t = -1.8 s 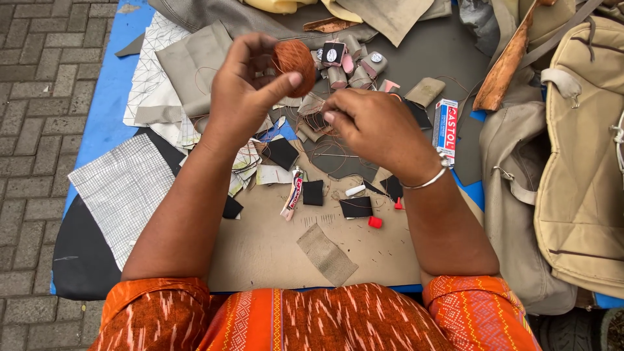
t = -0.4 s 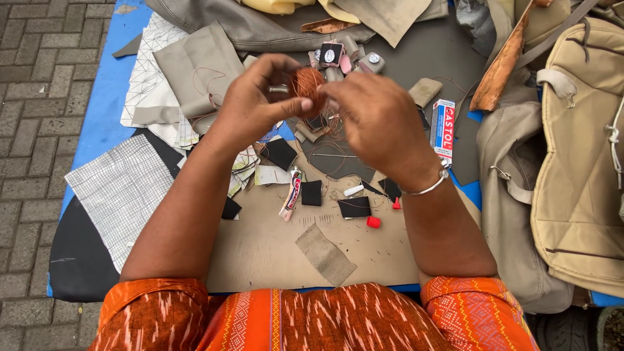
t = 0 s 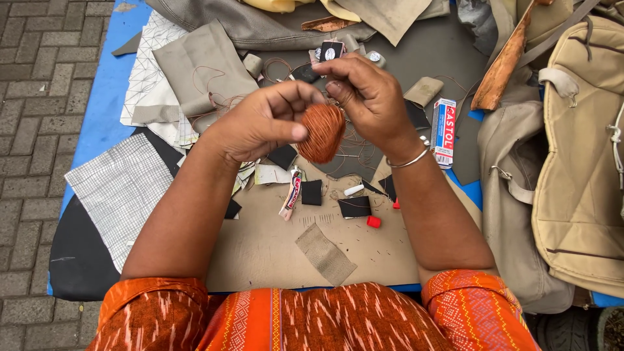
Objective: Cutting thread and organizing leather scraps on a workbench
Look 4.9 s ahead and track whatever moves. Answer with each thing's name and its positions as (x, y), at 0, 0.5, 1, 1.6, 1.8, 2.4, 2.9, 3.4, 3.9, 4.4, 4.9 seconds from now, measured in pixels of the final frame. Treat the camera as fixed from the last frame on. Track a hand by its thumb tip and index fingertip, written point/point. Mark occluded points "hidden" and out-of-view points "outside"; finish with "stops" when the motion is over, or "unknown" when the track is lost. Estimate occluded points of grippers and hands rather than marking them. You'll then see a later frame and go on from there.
orange thread ball: (321, 133) (282, 53) (320, 124) (319, 119) (312, 90) (321, 115) (306, 73) (292, 73) (310, 114) (236, 28) (118, 6)
left hand: (305, 135)/(321, 102) (288, 67)/(260, 37) (309, 130)/(318, 96) (313, 125)/(315, 97) (299, 92)/(301, 67) (317, 122)/(320, 95) (294, 75)/(293, 49) (297, 85)/(282, 55) (296, 106)/(314, 74) (216, 30)/(221, 24) (76, 3)/outside
right hand: (327, 82)/(317, 70) (317, 120)/(316, 118) (332, 81)/(329, 80) (335, 81)/(334, 80) (328, 78)/(320, 76) (329, 87)/(329, 91) (319, 86)/(309, 65) (319, 123)/(311, 114) (325, 85)/(321, 80) (315, 133)/(312, 135) (357, 120)/(363, 126)

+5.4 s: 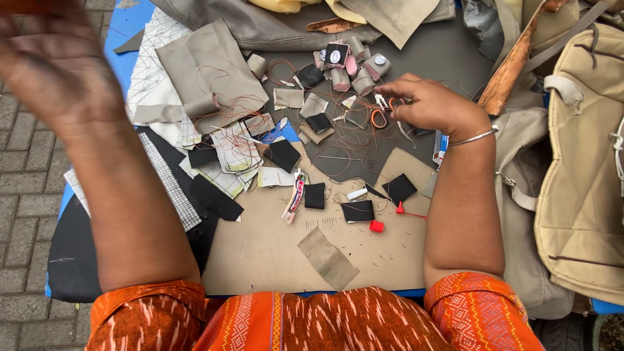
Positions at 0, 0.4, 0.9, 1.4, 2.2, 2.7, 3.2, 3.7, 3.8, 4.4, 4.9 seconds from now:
orange thread ball: (24, 6) (307, 68) (296, 67) (288, 63) (319, 100) (284, 60) (323, 107) (287, 72) (303, 86) (290, 65) (321, 125)
left hand: (10, 5)/outside (297, 68)/(290, 42) (289, 67)/(278, 44) (290, 69)/(275, 40) (306, 100)/(314, 59) (292, 74)/(277, 34) (314, 109)/(312, 68) (295, 84)/(286, 48) (306, 104)/(306, 70) (292, 74)/(278, 41) (312, 129)/(323, 76)
right hand: (394, 112)/(377, 92) (362, 129)/(338, 78) (312, 118)/(305, 114) (310, 118)/(299, 108) (329, 101)/(323, 99) (326, 114)/(324, 113) (339, 85)/(335, 86) (328, 115)/(329, 116) (339, 102)/(338, 101) (314, 120)/(315, 118) (334, 93)/(331, 96)

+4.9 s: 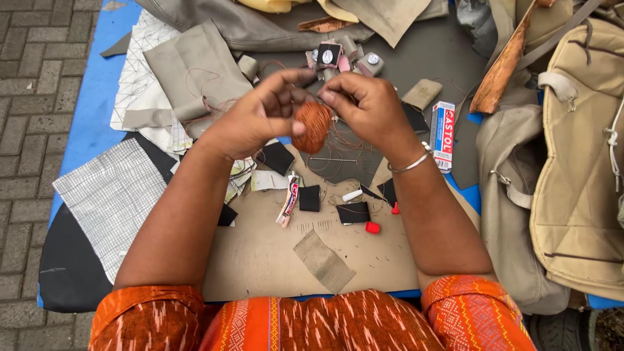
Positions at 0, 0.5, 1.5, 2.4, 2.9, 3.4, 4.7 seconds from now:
orange thread ball: (311, 127) (247, 42) (282, 67) (312, 124) (293, 83) (292, 74) (316, 122)
left hand: (302, 131)/(313, 76) (228, 43)/(234, 25) (282, 74)/(266, 43) (310, 129)/(313, 97) (299, 100)/(289, 63) (285, 80)/(271, 52) (307, 123)/(309, 96)
right hand: (324, 94)/(322, 97) (307, 115)/(299, 116) (306, 121)/(308, 118) (326, 96)/(326, 98) (312, 116)/(315, 114) (307, 117)/(309, 115) (327, 84)/(324, 84)

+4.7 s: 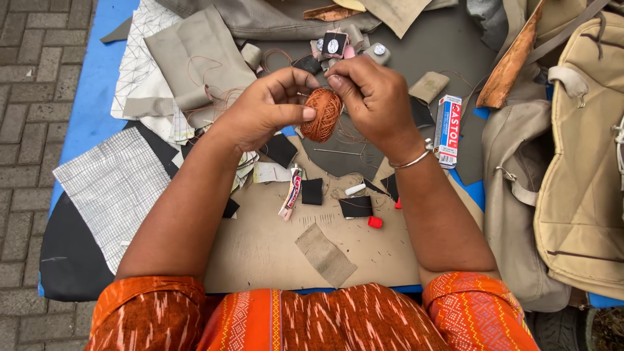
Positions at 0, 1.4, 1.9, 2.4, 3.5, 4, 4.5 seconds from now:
orange thread ball: (321, 114) (287, 55) (313, 104) (313, 105) (306, 121) (278, 52) (304, 81)
left hand: (312, 115)/(314, 88) (278, 62)/(266, 39) (299, 104)/(304, 73) (309, 112)/(306, 82) (294, 111)/(308, 85) (276, 63)/(264, 28) (286, 81)/(292, 48)
right hand: (333, 75)/(331, 75) (312, 104)/(313, 99) (331, 81)/(331, 83) (333, 87)/(334, 89) (333, 80)/(330, 80) (312, 128)/(315, 129) (320, 92)/(319, 91)

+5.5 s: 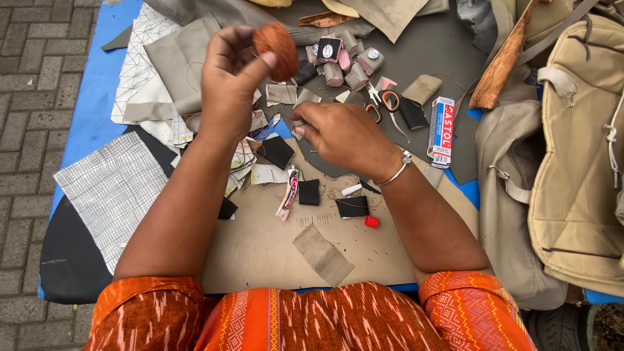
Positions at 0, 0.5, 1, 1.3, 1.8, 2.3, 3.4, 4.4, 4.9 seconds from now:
orange thread ball: (276, 52) (308, 118) (310, 117) (286, 72) (285, 69) (297, 76) (321, 129) (277, 40) (277, 82)
large grey-beige leather square: (180, 61) (180, 61) (180, 61) (180, 61) (180, 61) (180, 61) (180, 61) (277, 130) (305, 134)
left hand: (272, 61)/(252, 37) (292, 116)/(302, 82) (309, 125)/(306, 93) (266, 80)/(274, 50) (286, 85)/(275, 52) (283, 80)/(281, 52) (307, 122)/(317, 102) (278, 51)/(252, 24) (278, 97)/(270, 66)
right hand: (298, 125)/(299, 114) (329, 86)/(324, 82) (323, 103)/(317, 97) (315, 95)/(305, 87) (320, 110)/(313, 105) (318, 109)/(311, 103) (338, 105)/(330, 100) (309, 127)/(300, 124) (395, 61)/(384, 71)

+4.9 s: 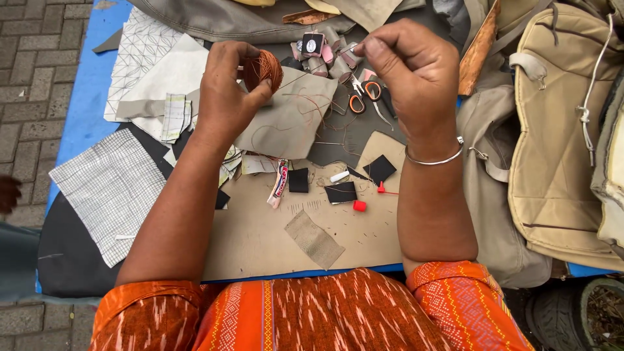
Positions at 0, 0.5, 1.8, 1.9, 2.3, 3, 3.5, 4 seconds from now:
orange thread ball: (262, 72) (305, 147) (208, 41) (136, 26) (46, 76) (176, 55) (227, 29) (299, 113)
large grey-beige leather square: (288, 113) (303, 95) (286, 115) (263, 114) (268, 122) (245, 103) (201, 68) (201, 68)
left hand: (264, 87)/(255, 57) (290, 152)/(308, 95) (186, 56)/outside (111, 40)/outside (50, 76)/(57, 33) (134, 71)/(158, 2) (214, 29)/(199, 6) (286, 119)/(298, 86)
right hand: (366, 40)/(358, 50) (366, 24)/(365, 33) (287, 106)/(281, 102) (296, 126)/(281, 93) (302, 101)/(308, 68) (269, 24)/(242, 18) (276, 104)/(265, 102) (318, 80)/(318, 79)

